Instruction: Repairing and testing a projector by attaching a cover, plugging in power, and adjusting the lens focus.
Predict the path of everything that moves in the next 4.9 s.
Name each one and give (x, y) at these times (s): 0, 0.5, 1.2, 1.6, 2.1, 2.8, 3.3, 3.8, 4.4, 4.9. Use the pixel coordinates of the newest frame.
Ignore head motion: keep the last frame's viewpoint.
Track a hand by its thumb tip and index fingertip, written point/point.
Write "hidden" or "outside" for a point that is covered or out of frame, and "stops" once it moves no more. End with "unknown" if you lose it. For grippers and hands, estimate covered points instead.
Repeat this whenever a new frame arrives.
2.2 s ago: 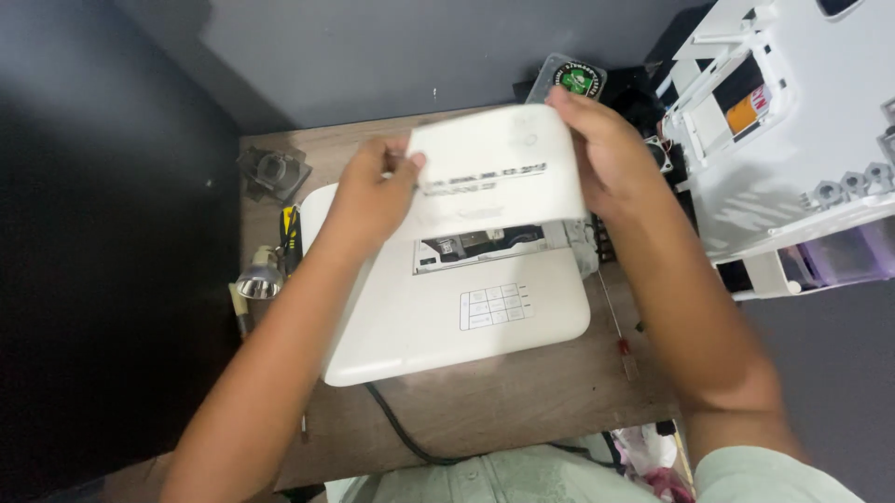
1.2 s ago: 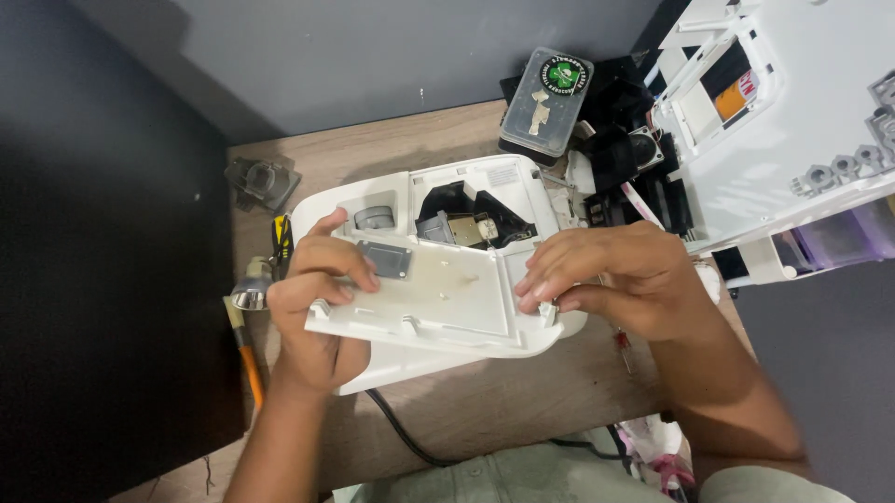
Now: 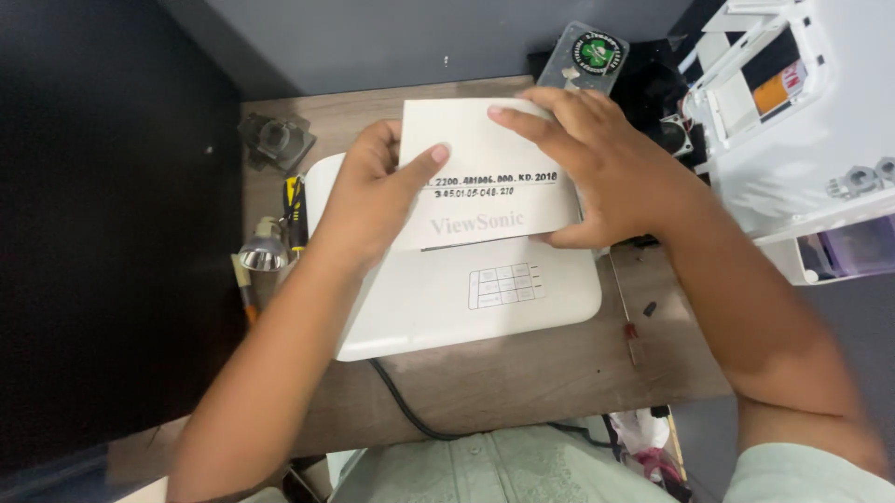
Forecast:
white ViewSonic lamp cover: (487, 175) (495, 185) (503, 192) (496, 192) (492, 190) (488, 191) (488, 191) (488, 191) (488, 205) (483, 194)
white projector: (450, 258) (450, 258) (453, 249) (453, 246) (452, 242) (449, 244) (449, 244) (449, 244) (455, 241) (455, 234)
black power cord: (418, 423) (418, 423) (418, 423) (418, 423) (418, 423) (418, 423) (429, 438) (408, 468) outside outside
left hand: (439, 146)/(433, 138) (406, 211)/(393, 178) (419, 264)/(419, 220) (377, 254)/(313, 196) (380, 253)/(307, 192) (320, 333)/(304, 342) (381, 363)/(331, 354) (342, 415)/(330, 417) (397, 420)/(385, 417) (404, 403)/(387, 401)
right hand: (531, 241)/(501, 114) (552, 238)/(507, 167) (556, 208)/(514, 157) (531, 213)/(498, 180) (521, 208)/(490, 184) (522, 243)/(494, 163) (474, 349)/(448, 280) (472, 338)/(455, 267) (473, 193)/(458, 137) (449, 176)/(452, 137)

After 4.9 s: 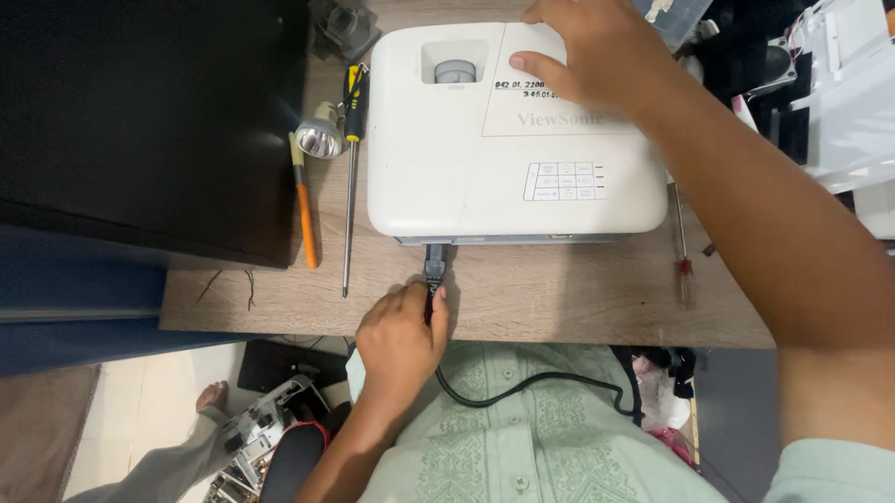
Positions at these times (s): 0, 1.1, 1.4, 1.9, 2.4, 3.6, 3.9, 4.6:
white ViewSonic lamp cover: (552, 91) (551, 96) (549, 97) (552, 96) (559, 95) (574, 84) stops
left hand: (441, 292)/(424, 290) (441, 275)/(426, 279) (442, 276)/(426, 278) (443, 272)/(427, 283) (449, 274)/(425, 287) (529, 232)/(523, 192) (532, 228)/(524, 188) (500, 234)/(476, 183)
right hand: (521, 62)/(531, 20) (509, 62)/(523, 25) (508, 64)/(524, 25) (512, 64)/(522, 28) (516, 55)/(522, 25) (611, 237)/(659, 189) (611, 234)/(662, 187) (615, 237)/(668, 190)

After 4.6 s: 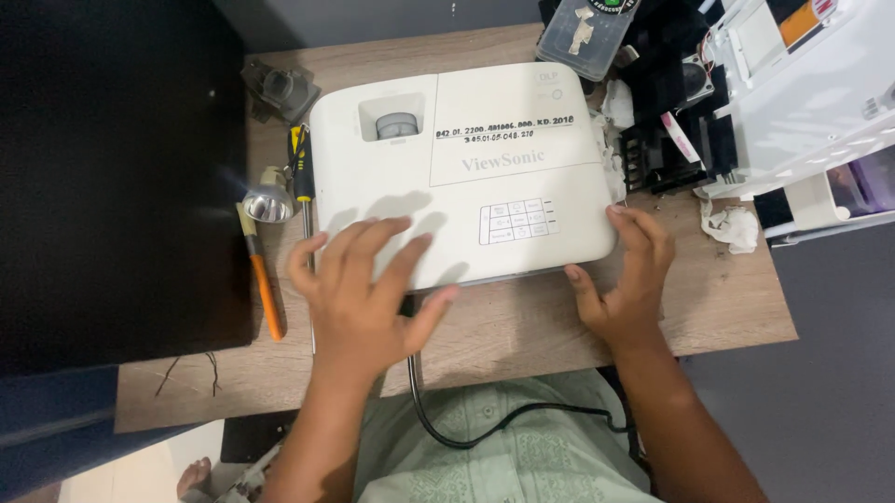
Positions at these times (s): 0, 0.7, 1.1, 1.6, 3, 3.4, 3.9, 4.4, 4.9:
left hand: (457, 282)/(425, 236) (424, 269)/(396, 229) (425, 268)/(396, 228) (361, 244)/(305, 196) (321, 247)/(304, 191) (333, 246)/(308, 196) (372, 211)/(355, 167) (434, 161)/(394, 131) (435, 162)/(393, 129)
right hand: (573, 263)/(614, 211) (566, 265)/(607, 217) (568, 263)/(607, 216) (564, 262)/(626, 195) (388, 378)/(395, 256) (440, 329)/(449, 229) (543, 248)/(574, 171) (534, 247)/(569, 170) (532, 247)/(570, 170)

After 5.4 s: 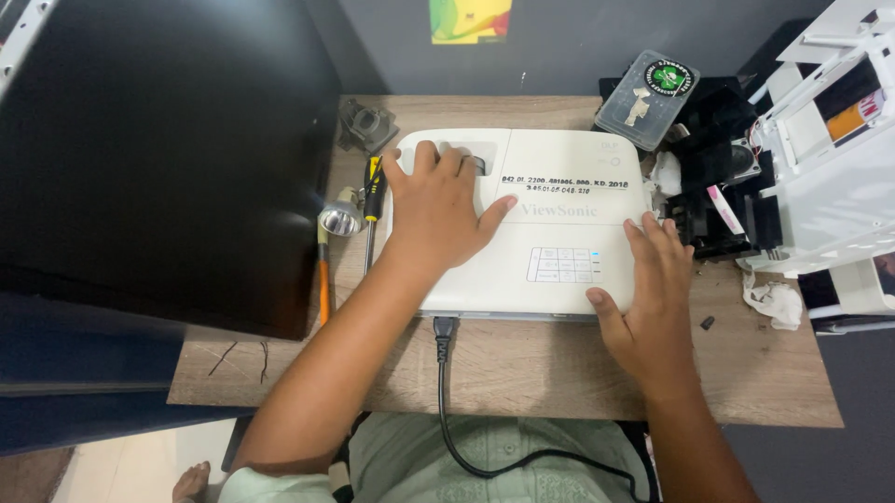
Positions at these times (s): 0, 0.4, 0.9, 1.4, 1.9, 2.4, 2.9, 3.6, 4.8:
left hand: (507, 198)/(468, 166) (504, 199)/(462, 168) (507, 202)/(464, 164) (506, 197)/(459, 170) (511, 190)/(456, 167) (504, 199)/(460, 166) (505, 200)/(449, 171) stops
right hand: (587, 285)/(628, 222) (587, 286)/(626, 223) (576, 246)/(610, 176) (565, 42)/(525, 21) (546, 14)/outside (591, 143)/(590, 115) (618, 210)/(633, 158) (625, 257)/(656, 208) (620, 262)/(653, 213)

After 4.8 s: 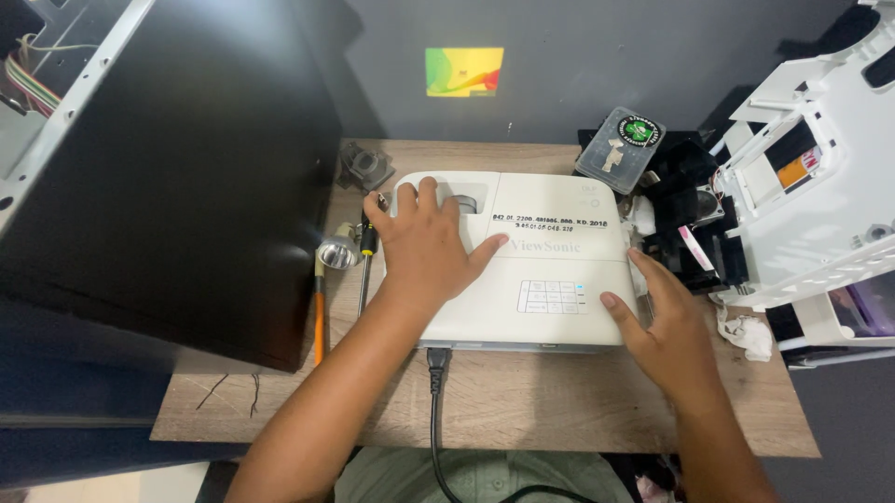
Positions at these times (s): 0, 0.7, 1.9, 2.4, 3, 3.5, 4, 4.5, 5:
left hand: (496, 240)/(448, 208) (498, 238)/(447, 208) (497, 242)/(440, 214) (496, 241)/(450, 210) (497, 240)/(450, 210) (499, 241)/(455, 210) (497, 241)/(456, 211) (500, 240)/(462, 207) (493, 266)/(441, 210)
right hand: (605, 299)/(633, 254) (607, 295)/(630, 255) (607, 295)/(629, 256) (608, 295)/(629, 255) (608, 295)/(627, 255) (610, 295)/(628, 256) (610, 295)/(628, 256) (606, 296)/(630, 255) (507, 223)/(488, 214)

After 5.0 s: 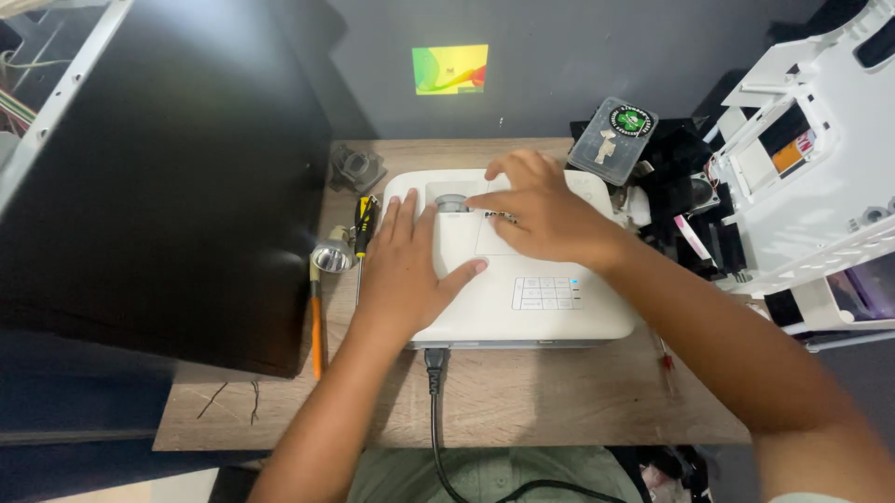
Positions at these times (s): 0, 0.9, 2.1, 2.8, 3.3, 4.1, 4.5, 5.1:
left hand: (483, 264)/(429, 209) (482, 264)/(430, 211) (480, 268)/(429, 212) (480, 265)/(429, 209) (480, 267)/(429, 211) (481, 265)/(430, 209) (480, 266)/(430, 210) (433, 219)/(385, 200)
right hand: (497, 220)/(477, 211) (488, 227)/(463, 215) (481, 222)/(456, 213) (477, 222)/(453, 211) (478, 224)/(459, 214) (480, 223)/(469, 211) (475, 217)/(461, 208) (471, 216)/(461, 204)

